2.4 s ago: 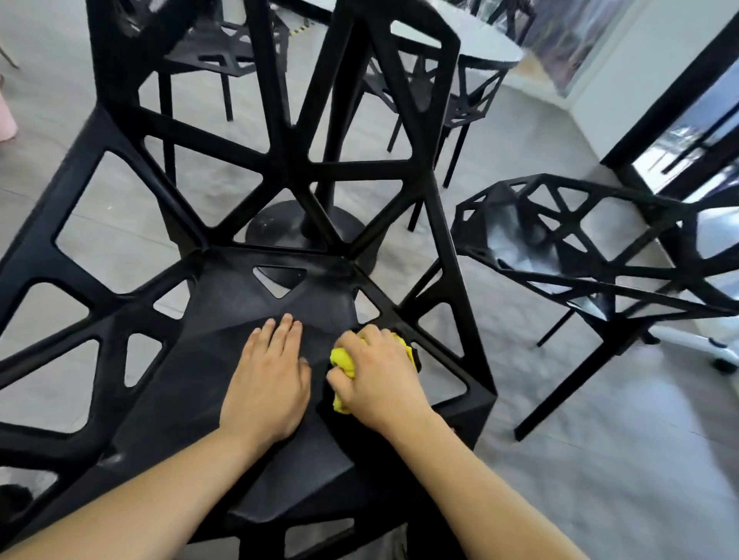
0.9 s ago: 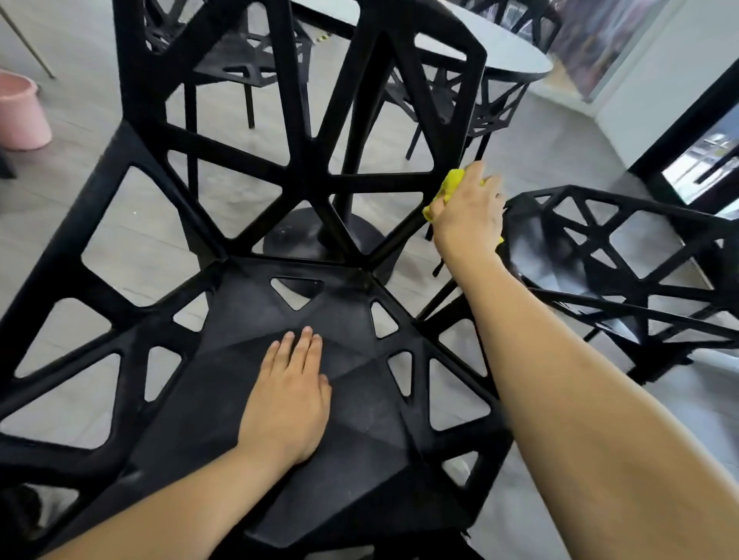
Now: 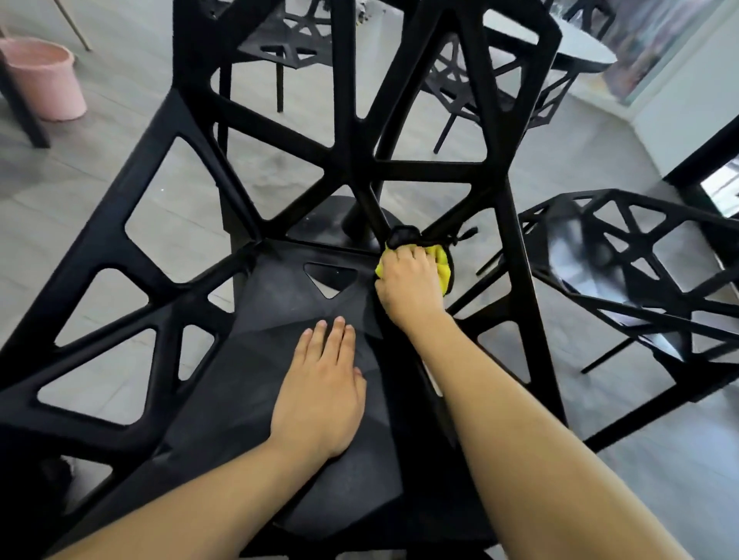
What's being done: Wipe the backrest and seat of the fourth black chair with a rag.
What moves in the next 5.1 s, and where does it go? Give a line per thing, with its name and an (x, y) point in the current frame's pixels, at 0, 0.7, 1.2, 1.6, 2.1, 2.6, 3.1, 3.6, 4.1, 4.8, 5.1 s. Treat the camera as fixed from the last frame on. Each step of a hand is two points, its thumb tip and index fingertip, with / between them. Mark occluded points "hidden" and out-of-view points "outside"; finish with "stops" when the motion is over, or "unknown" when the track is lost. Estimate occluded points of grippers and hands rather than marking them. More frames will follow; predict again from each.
yellow rag: (420, 264) (450, 352) (420, 411) (469, 489) (386, 555) (189, 548) (260, 514) (369, 365) (347, 293) (395, 239) (475, 36)
left hand: (353, 369)/(340, 333) (354, 370)/(340, 333) (348, 368)/(341, 327) (284, 415)/(292, 372) (178, 459)/(234, 414) (45, 407)/(122, 353) outside/(25, 298) (227, 393)/(241, 333) (267, 328)/(276, 288) (274, 149)/(303, 127) outside
right hand: (385, 282)/(393, 270) (425, 356)/(434, 339) (374, 425)/(381, 392) (434, 500)/(442, 459) outside/(376, 524) outside/(155, 519) (201, 545)/(234, 479) (335, 367)/(351, 345) (322, 291)/(358, 258) (404, 238)/(416, 240) (482, 32)/(499, 38)

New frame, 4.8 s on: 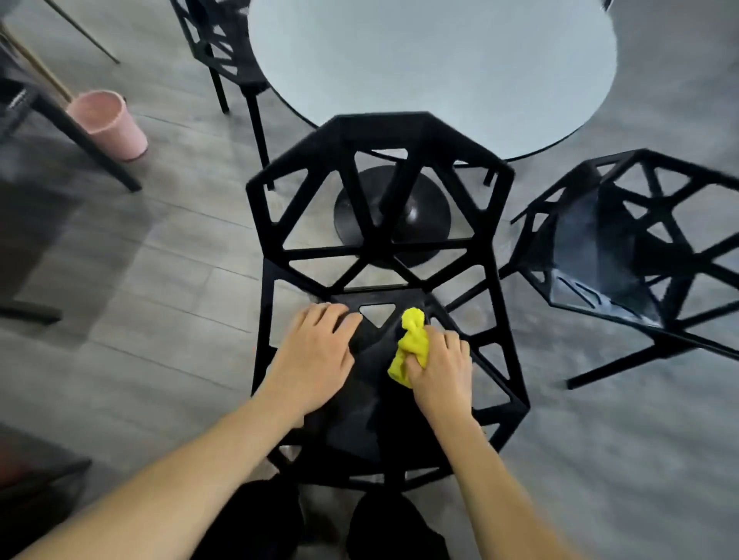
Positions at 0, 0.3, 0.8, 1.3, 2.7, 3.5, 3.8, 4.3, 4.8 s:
yellow rag: (410, 346) (426, 321) (354, 274) (328, 290) (303, 172) (93, 298) (30, 310) outside outside
black lattice chair: (381, 306) (381, 306) (381, 306) (388, 314) (382, 331) (317, 368) (300, 334) (241, 318) (226, 325)
left hand: (342, 350)/(351, 318) (313, 294)/(332, 263) (265, 183)/(297, 158) (263, 176)/(303, 161) (365, 119)/(407, 135) (153, 211)/(204, 214) (35, 224)/(85, 208) outside outside
right hand: (414, 355)/(424, 337) (427, 330)/(441, 307) (357, 281)/(383, 269) (328, 297)/(364, 289) (273, 164)/(309, 164) (51, 308)/(94, 294) outside/(33, 307) outside outside

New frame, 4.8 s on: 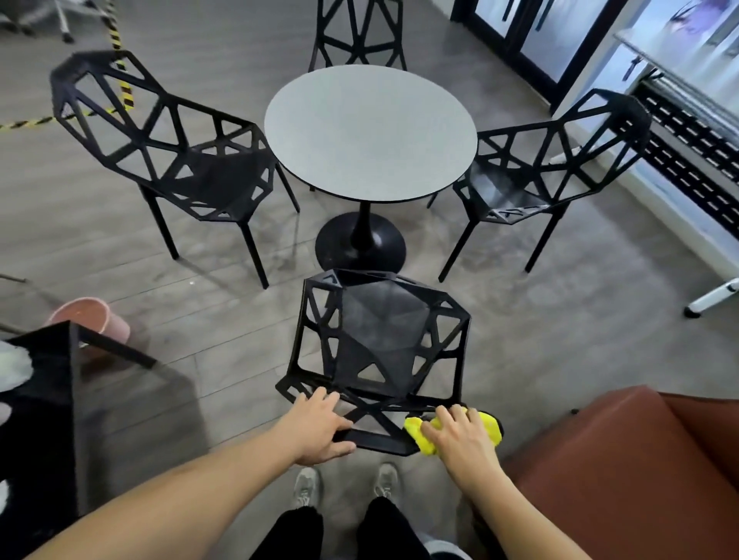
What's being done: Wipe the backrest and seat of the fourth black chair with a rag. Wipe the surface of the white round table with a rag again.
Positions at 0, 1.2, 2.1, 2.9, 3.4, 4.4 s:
yellow rag: (453, 431) (472, 323) (277, 226) (233, 121) (242, 68) (275, 67)
black lattice chair: (373, 360) (403, 326) (408, 299) stops
left hand: (357, 444)/(352, 419) (437, 359)/(432, 354) (276, 200)/(264, 198) (225, 77)/(220, 81) (227, 51)/(225, 63) (271, 59)/(274, 65)
right hand: (463, 467)/(443, 444) (478, 339)/(472, 314) (284, 207)/(278, 194) (265, 103)/(274, 97) (251, 49)/(258, 47) (271, 55)/(290, 58)

